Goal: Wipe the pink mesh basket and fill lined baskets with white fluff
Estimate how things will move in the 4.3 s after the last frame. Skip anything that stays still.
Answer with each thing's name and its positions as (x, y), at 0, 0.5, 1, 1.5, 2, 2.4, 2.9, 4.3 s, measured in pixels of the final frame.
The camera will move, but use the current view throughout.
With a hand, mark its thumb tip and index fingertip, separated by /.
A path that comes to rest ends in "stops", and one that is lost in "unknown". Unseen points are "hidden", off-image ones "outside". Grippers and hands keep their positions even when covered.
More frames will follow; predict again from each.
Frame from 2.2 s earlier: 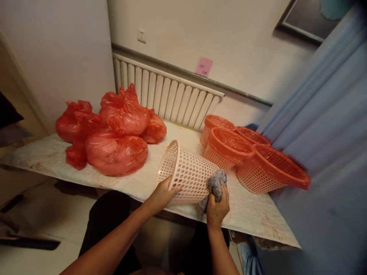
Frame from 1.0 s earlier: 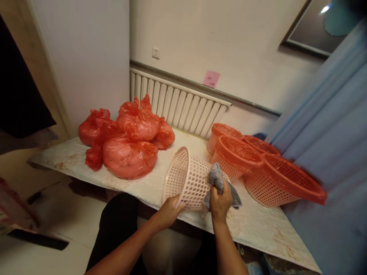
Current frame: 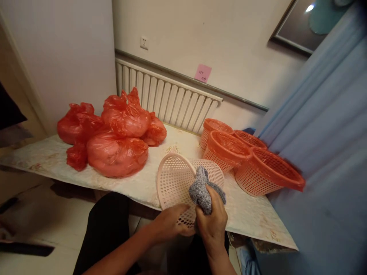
pink mesh basket: (185, 187) (188, 191) (183, 178) (186, 176) (182, 177) (184, 178) (182, 174) (181, 176)
gray cleaning cloth: (202, 189) (214, 193) (207, 169) (197, 167) (199, 171) (212, 197) (210, 171) (205, 167)
left hand: (184, 219)/(187, 202) (165, 174)/(168, 173) (173, 175)/(174, 178) (168, 177)/(173, 179) (166, 180)/(171, 181) (163, 181)/(168, 181) (158, 179)/(158, 173) (157, 179)/(162, 167)
right hand: (204, 205)/(206, 186) (220, 205)/(216, 189) (205, 178)/(204, 165) (177, 176)/(174, 167) (200, 176)/(197, 167) (212, 191)/(216, 188) (211, 174)/(210, 169) (206, 171)/(203, 165)

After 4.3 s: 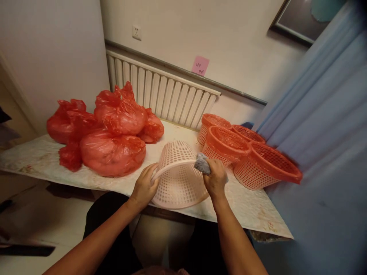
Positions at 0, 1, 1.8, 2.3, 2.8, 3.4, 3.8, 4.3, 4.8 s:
pink mesh basket: (179, 174) (177, 174) (179, 174) (178, 174) (179, 176) (177, 174) (173, 177) (184, 186) (176, 172)
gray cleaning cloth: (204, 164) (203, 193) (199, 167) (200, 201) (203, 170) (206, 195) (205, 197) (224, 188) (229, 195)
left hand: (155, 178)/(160, 165) (150, 183)/(159, 168) (157, 180)/(164, 165) (150, 183)/(156, 169) (153, 183)/(152, 174) (151, 184)/(151, 175) (147, 190)/(147, 188) (153, 195)/(153, 190) (154, 189)/(154, 178)
right hand: (205, 168)/(202, 162) (204, 187)/(208, 185) (202, 172)/(200, 163) (202, 192)/(208, 191) (206, 174)/(203, 166) (206, 189)/(212, 185) (203, 189)/(208, 185) (221, 191)/(227, 183) (227, 196)/(234, 191)

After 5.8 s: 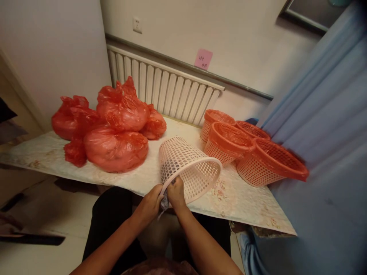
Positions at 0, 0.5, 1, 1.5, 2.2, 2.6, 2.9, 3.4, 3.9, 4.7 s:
pink mesh basket: (186, 168) (181, 170) (185, 170) (190, 173) (190, 172) (192, 173) stops
gray cleaning cloth: (169, 180) (173, 180) (174, 182) (180, 185) (184, 183) (174, 191) (185, 182) (191, 183) (177, 182) (192, 180)
left hand: (163, 194)/(167, 193) (157, 198)/(156, 196) (162, 204)/(163, 200) (173, 186)/(176, 186) (169, 209)/(170, 202) (172, 196)/(172, 198) (179, 188)/(179, 190) (173, 207)/(173, 201) (175, 199)/(174, 201) (176, 207)/(172, 190)
right hand: (168, 180)/(167, 173) (172, 191)/(166, 181) (172, 191)/(168, 178) (177, 192)/(171, 186) (185, 191)/(179, 182) (170, 189)/(168, 183) (182, 191)/(177, 186) (189, 189)/(183, 181) (173, 193)/(169, 186) (186, 183)/(185, 179)

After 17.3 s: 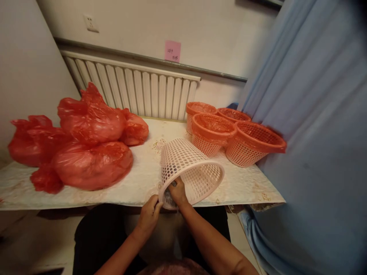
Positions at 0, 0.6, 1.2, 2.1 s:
pink mesh basket: (187, 171) (182, 170) (181, 169) (177, 172)
gray cleaning cloth: (171, 187) (181, 181) (180, 183) (188, 161)
left hand: (161, 200)/(162, 203) (164, 191)/(164, 193) (162, 191)/(162, 197) (160, 192)/(158, 200)
right hand: (170, 183)/(166, 176) (181, 184)/(174, 180) (184, 183)/(177, 175) (182, 170)/(174, 166)

